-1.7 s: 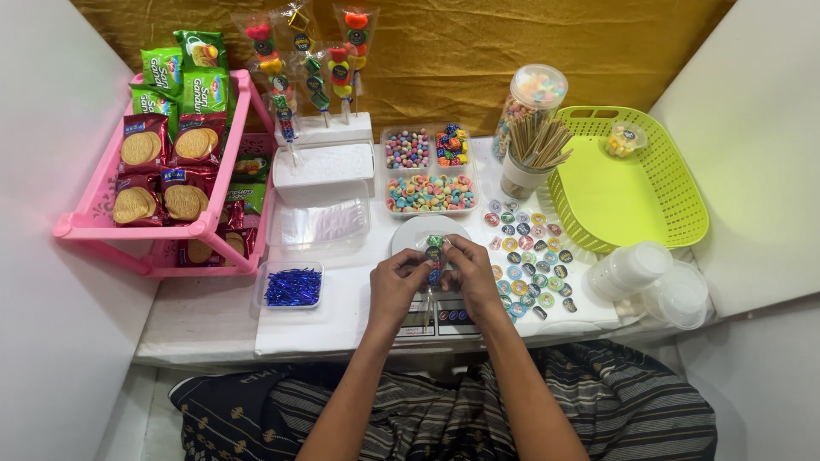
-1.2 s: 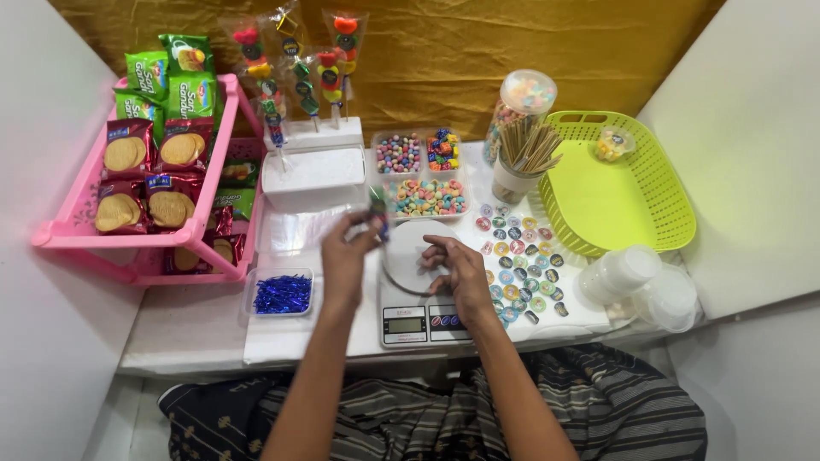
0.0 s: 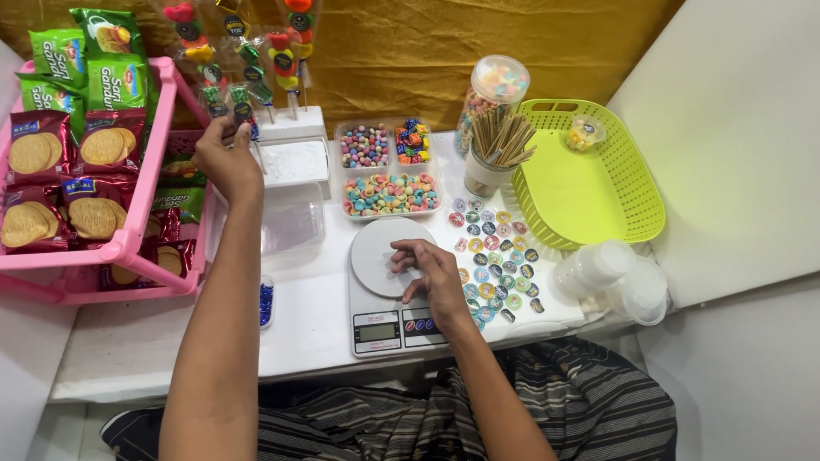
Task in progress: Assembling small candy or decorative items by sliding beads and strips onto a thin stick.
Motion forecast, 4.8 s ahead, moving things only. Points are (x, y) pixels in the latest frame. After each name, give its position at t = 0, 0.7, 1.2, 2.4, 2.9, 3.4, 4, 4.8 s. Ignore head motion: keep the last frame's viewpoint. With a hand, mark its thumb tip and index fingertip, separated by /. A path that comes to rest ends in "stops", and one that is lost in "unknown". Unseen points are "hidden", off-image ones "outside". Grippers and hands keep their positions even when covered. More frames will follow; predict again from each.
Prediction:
thin wooden skewer: hidden hidden hidden hidden hidden (516, 139) (529, 135) (462, 240)
left hand: (246, 128)/(238, 118) (249, 128)/(228, 121) (254, 142)/(240, 136) (416, 273)/(407, 253) (425, 274)/(405, 250) (424, 272)/(403, 249) (423, 271)/(403, 250) (407, 269)/(395, 271)
right hand: (417, 241)/(392, 244) (416, 241)/(392, 243) (416, 240)/(391, 242) (465, 226)/(458, 216) (504, 159)/(503, 154) (535, 127)/(537, 132) (543, 101)/(547, 117) (470, 236)/(471, 225)

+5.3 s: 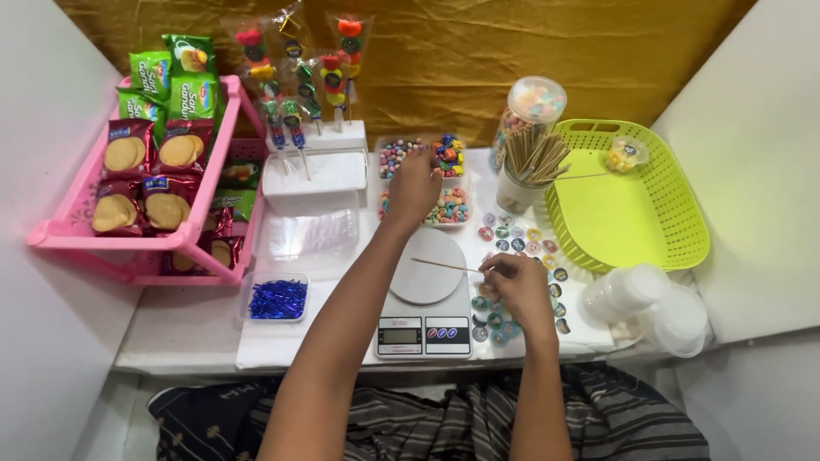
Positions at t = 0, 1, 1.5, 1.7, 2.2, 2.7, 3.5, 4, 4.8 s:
green dice bead: hidden hidden (422, 218) (410, 255) (406, 259) (409, 261) stops
left hand: (435, 176)/(435, 170) (442, 165)/(450, 144) (422, 224)/(428, 214) (411, 263)/(415, 252) (404, 265)/(414, 253) (417, 266)/(411, 255) (421, 267)/(411, 258) stops

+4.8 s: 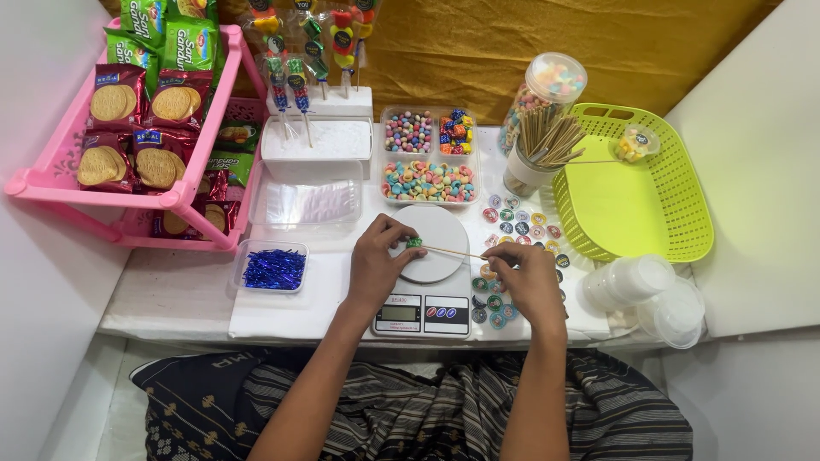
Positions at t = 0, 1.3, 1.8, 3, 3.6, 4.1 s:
thin wooden skewer: (461, 254) (455, 258) (455, 260) (478, 255) stops
green dice bead: (414, 242) (436, 254) (440, 257) (482, 256) stops
left hand: (427, 251)/(416, 239) (436, 261)/(433, 247) (438, 264)/(437, 251) (464, 155)/(465, 144) (459, 146)/(461, 146) (466, 149)/(468, 144)

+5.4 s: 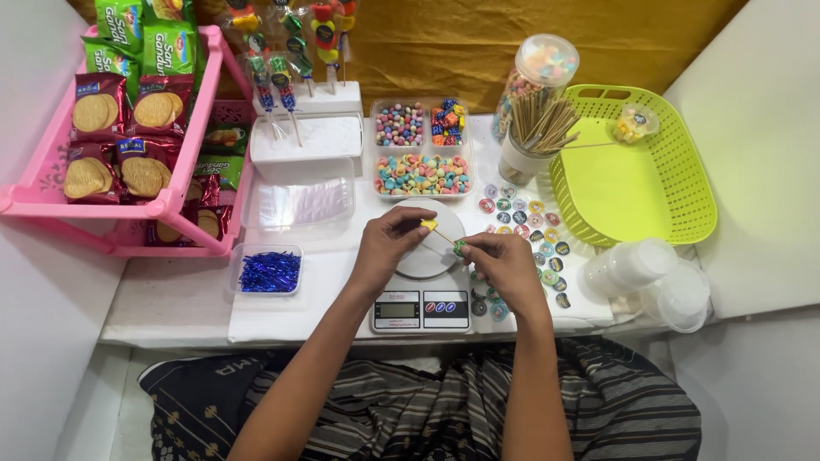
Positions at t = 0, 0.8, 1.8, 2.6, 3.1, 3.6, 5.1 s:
thin wooden skewer: (457, 246) (458, 252) (461, 258) (454, 261) (456, 262) (450, 264) (462, 261)
green dice bead: (459, 247) (461, 254) (462, 261) (458, 264) (458, 264) (453, 265) (464, 262)
yellow dice bead: (429, 224) (452, 247) (454, 254) (447, 257) (448, 257) (442, 259) (454, 256)
red dice bead: hidden hidden hidden (412, 243) (413, 245) (416, 250) (442, 251)
left hand: (432, 233)/(434, 215) (453, 245)/(452, 210) (454, 136)/(455, 132) (416, 252)/(422, 233) (413, 252)/(423, 233) (417, 257)/(428, 239) (440, 171)/(439, 153)
right hand: (466, 251)/(461, 241) (465, 253)/(460, 250) (468, 259)/(462, 259) (463, 263)/(458, 263) (464, 260)/(459, 262) (458, 264)/(453, 264) (470, 260)/(466, 263)

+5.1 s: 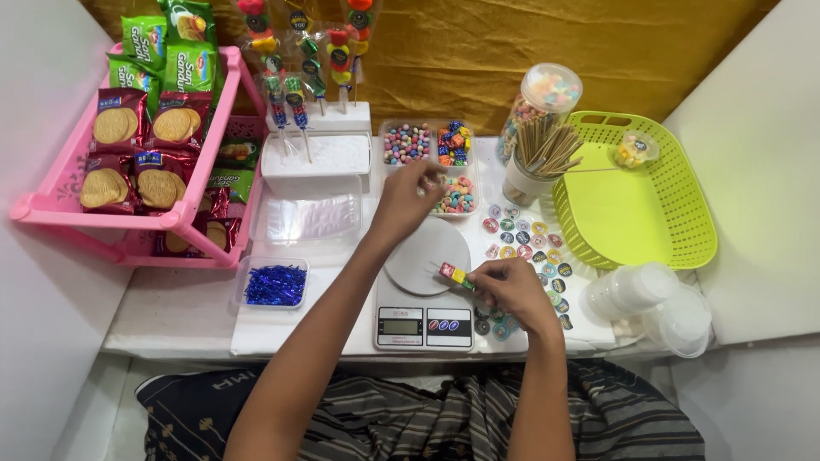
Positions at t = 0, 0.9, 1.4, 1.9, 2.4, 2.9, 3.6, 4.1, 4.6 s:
red dice bead: (447, 270) (445, 273) (449, 267) (443, 273) (441, 274) (443, 279) (441, 282) stops
blue dice bead: hidden hidden (443, 201) (418, 263) (424, 266) (424, 274) (426, 279) stops
left hand: (447, 192)/(446, 174) (450, 133)/(456, 130) (447, 210)/(448, 196) (424, 273)/(426, 254) (423, 274)/(430, 257) (426, 290)/(431, 265) (428, 292)/(434, 270) stops

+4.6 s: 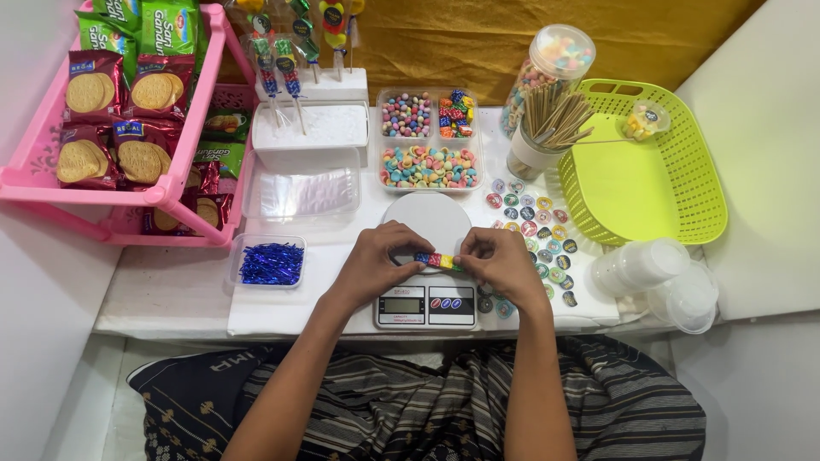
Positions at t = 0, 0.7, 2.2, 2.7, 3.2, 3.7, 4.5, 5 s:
thin wooden skewer: (454, 264) (454, 262) (456, 258) (458, 256) (461, 254) (461, 255) (467, 249) (465, 249)
left hand: (425, 270)/(431, 248) (425, 272)/(432, 251) (432, 274)/(434, 245) (425, 265)/(430, 241) (422, 263)/(423, 245) (421, 267)/(422, 238) (415, 268)/(413, 246) (410, 260)/(404, 234)
right hand: (459, 262)/(460, 260) (459, 248)/(459, 256) (490, 264)/(486, 257) (481, 257)/(476, 251) (484, 256)/(479, 250) (485, 257)/(481, 250) stops

